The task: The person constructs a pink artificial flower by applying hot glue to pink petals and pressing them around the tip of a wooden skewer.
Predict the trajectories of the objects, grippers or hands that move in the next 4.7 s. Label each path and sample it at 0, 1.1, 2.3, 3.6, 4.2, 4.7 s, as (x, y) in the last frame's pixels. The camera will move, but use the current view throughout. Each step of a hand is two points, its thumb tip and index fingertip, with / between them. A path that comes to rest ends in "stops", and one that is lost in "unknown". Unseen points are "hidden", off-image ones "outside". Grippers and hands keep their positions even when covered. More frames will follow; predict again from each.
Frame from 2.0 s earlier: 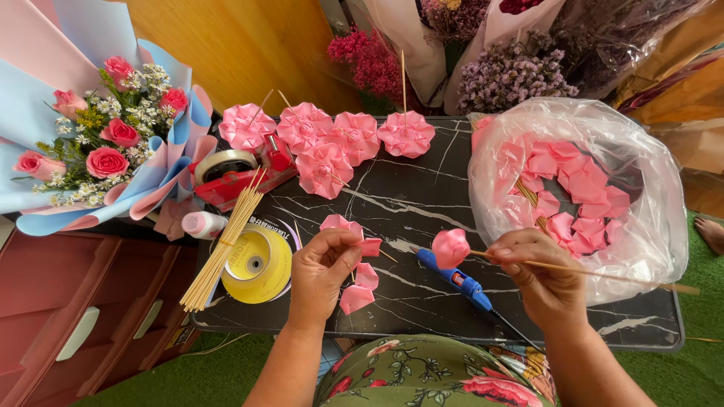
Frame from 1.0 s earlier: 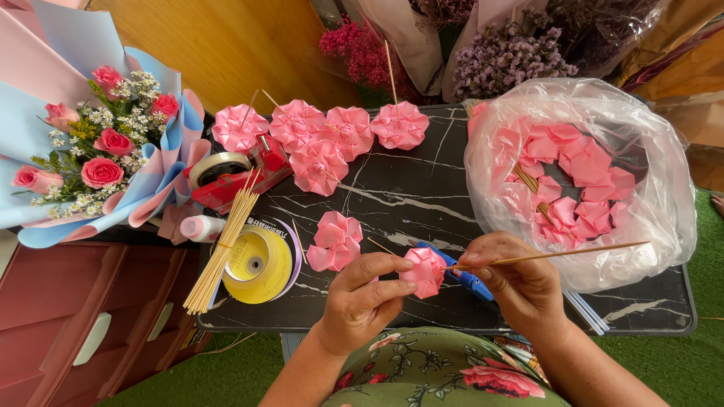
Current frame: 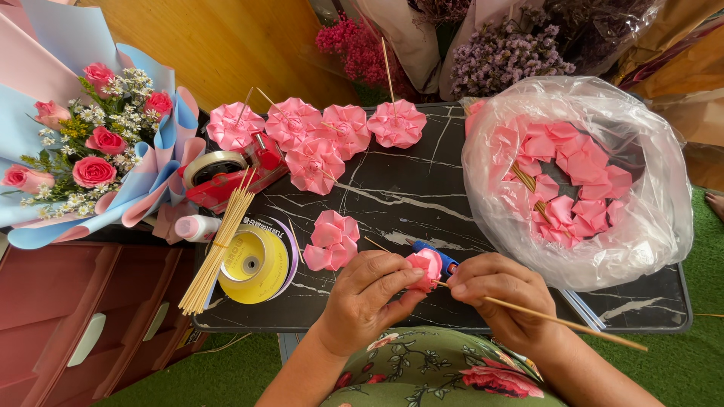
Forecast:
pink flower bud on wooden skewer: (425, 269) (424, 280) (415, 276) (409, 240) (413, 236) (418, 237)
left hand: (422, 290)/(422, 273) (423, 284)/(421, 275) (416, 269)/(410, 274) (408, 260)/(407, 250) (411, 255)/(410, 250) (421, 253)/(424, 251)
right hand: (473, 296)/(458, 294) (464, 323)/(448, 322) (455, 321)/(431, 319) (451, 266)/(444, 263) (456, 258)/(450, 254) (463, 255)/(459, 253)

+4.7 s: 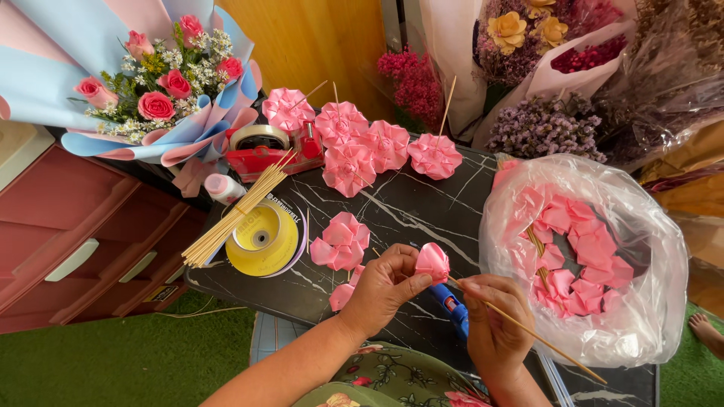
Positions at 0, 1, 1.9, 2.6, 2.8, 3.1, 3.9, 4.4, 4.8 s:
pink flower bud on wooden skewer: (432, 262) (424, 277) (435, 282) (426, 291) (426, 293) (457, 268) (445, 222) stops
blue hot glue gun: (451, 306) (451, 306) (451, 306) (451, 306) (451, 306) (451, 306) (451, 306) (443, 293) (446, 295)
pink ribbon petal: hidden hidden hidden hidden hidden hidden (352, 232) (347, 227) (370, 242)
left hand: (431, 278)/(433, 278) (427, 279)/(426, 262) (430, 284)/(434, 280) (443, 297)/(439, 280) (444, 302)/(434, 284) (422, 305)/(419, 240) (333, 236)/(347, 217) (346, 234)/(348, 225) (366, 251)/(377, 236)
right hand: (472, 291)/(470, 287) (460, 306)/(451, 304) (463, 308)/(453, 305) (465, 318)/(451, 314) (463, 318)/(450, 316) (501, 302)/(489, 299) (487, 285)/(507, 255) (466, 327)/(473, 286) (446, 322)/(448, 302)

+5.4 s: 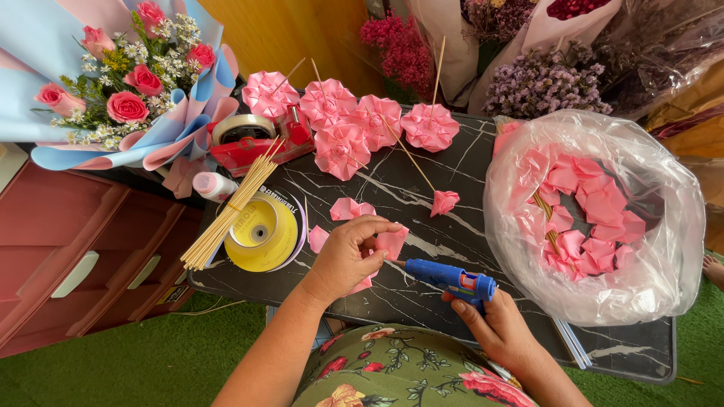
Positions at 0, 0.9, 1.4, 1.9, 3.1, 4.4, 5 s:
pink flower bud on wooden skewer: (443, 202) (443, 202) (443, 202) (437, 206) (447, 238) (446, 235) (445, 256)
blue hot glue gun: (451, 279) (480, 260) (451, 269) (473, 272) stops
pink ribbon petal: (390, 242) (398, 253) (356, 226) (373, 251) (403, 235) hidden hidden
left hand: (384, 253)/(402, 231) (391, 264)/(409, 240) (355, 241)/(357, 215) (372, 259)/(376, 233) (403, 264)/(411, 254) (429, 281)/(414, 280) (430, 301)/(414, 260)
right hand: (457, 303)/(446, 296) (474, 285)/(464, 281) (472, 315)/(446, 263) (414, 177)/(422, 170) (451, 262)/(444, 257) (452, 278)/(437, 273) (463, 305)/(440, 299)

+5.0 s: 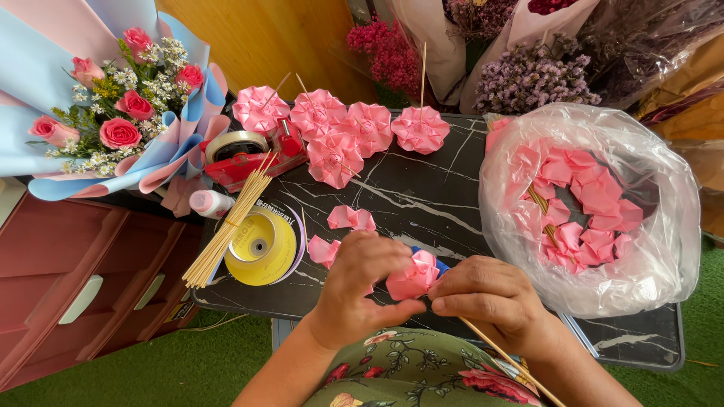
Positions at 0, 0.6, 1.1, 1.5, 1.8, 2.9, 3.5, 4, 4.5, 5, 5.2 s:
pink flower bud on wooden skewer: (414, 276) (413, 278) (412, 256) (406, 245) (407, 243) (415, 259) (438, 217) stops
blue hot glue gun: (437, 265) (437, 265) (437, 265) (437, 265) (437, 265) (437, 265) (437, 265) (437, 265) (449, 267) (452, 288) (449, 284)
pink ribbon petal: (340, 217) (340, 217) (340, 217) (340, 217) (340, 217) (340, 217) (347, 214) (345, 218) (345, 224) (381, 247) (385, 252)
left hand: (427, 307)/(407, 267) (409, 276)/(395, 278) (387, 260)/(391, 263) (410, 267)/(397, 254) (414, 263)/(407, 255) (412, 266)/(414, 260) (343, 216)/(343, 205) (333, 212)/(337, 209) (335, 220)/(342, 218) (375, 255)/(384, 239) (379, 260)/(392, 245)
right hand: (457, 309)/(435, 305) (451, 319)/(426, 312) (448, 275)/(437, 270) (432, 266)/(424, 259) (431, 264)/(423, 259) (441, 284)/(430, 281) (449, 211)/(452, 212) (493, 299)/(476, 265) (453, 295)/(452, 273) (452, 315)/(443, 302) (449, 311)/(438, 300)

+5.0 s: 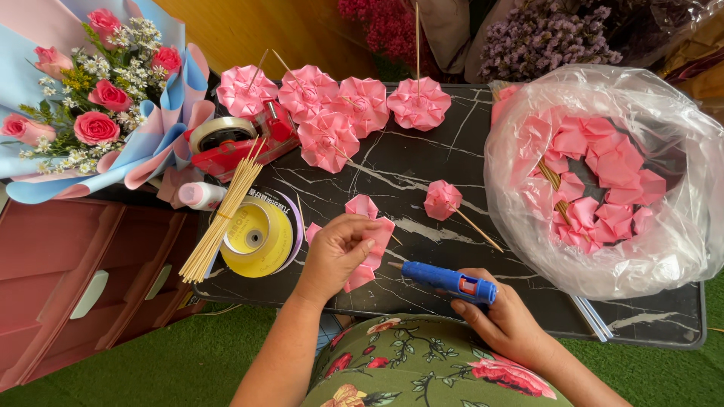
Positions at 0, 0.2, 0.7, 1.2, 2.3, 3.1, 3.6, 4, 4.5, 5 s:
pink flower bud on wooden skewer: (442, 200) (442, 200) (442, 200) (442, 200) (441, 200) (405, 242) (408, 245) (409, 248) (403, 252) (406, 255)
pink ribbon petal: (379, 234) (384, 239) (385, 245) (386, 253) (322, 221) (390, 239) (394, 242) hidden hidden hidden
left hand: (374, 243)/(382, 225) (378, 248)/(391, 231) (379, 255)/(392, 236) (379, 262)/(396, 242) (314, 230)/(311, 212) (383, 261)/(395, 263) (392, 265)/(402, 262) (391, 269)/(403, 267) (406, 271)/(395, 272) (411, 269)/(399, 242)
right hand: (456, 302)/(447, 288) (453, 298)/(442, 287) (450, 297)/(445, 287) (460, 288)/(462, 277) (479, 244)/(480, 217) (441, 241)/(433, 239) (438, 244)/(434, 242) (435, 248)/(433, 246) (435, 261)/(429, 252) (435, 269)/(429, 260)

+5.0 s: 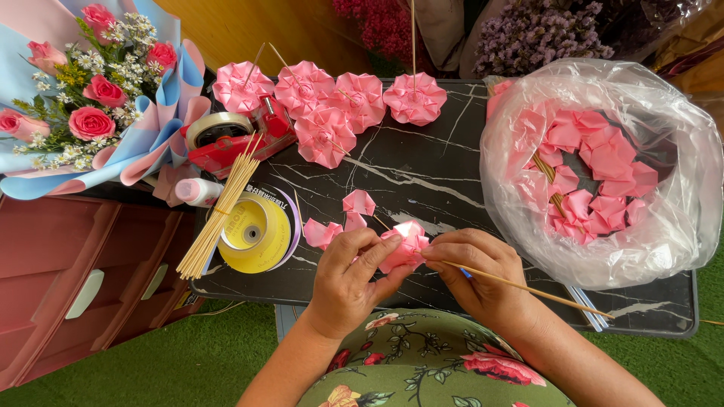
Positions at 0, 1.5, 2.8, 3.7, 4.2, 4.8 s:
pink flower bud on wooden skewer: (404, 248) (400, 251) (403, 233) (396, 231) (403, 242) (447, 187)
left hand: (409, 262)/(397, 236) (381, 248)/(378, 237) (367, 233)/(373, 238) (400, 262)/(378, 230) (411, 273)/(405, 234) (325, 221)/(327, 215)
right hand: (433, 261)/(427, 253) (440, 275)/(421, 268) (432, 245)/(426, 238) (423, 239)/(419, 235) (426, 248)/(418, 242) (456, 186)/(456, 181)

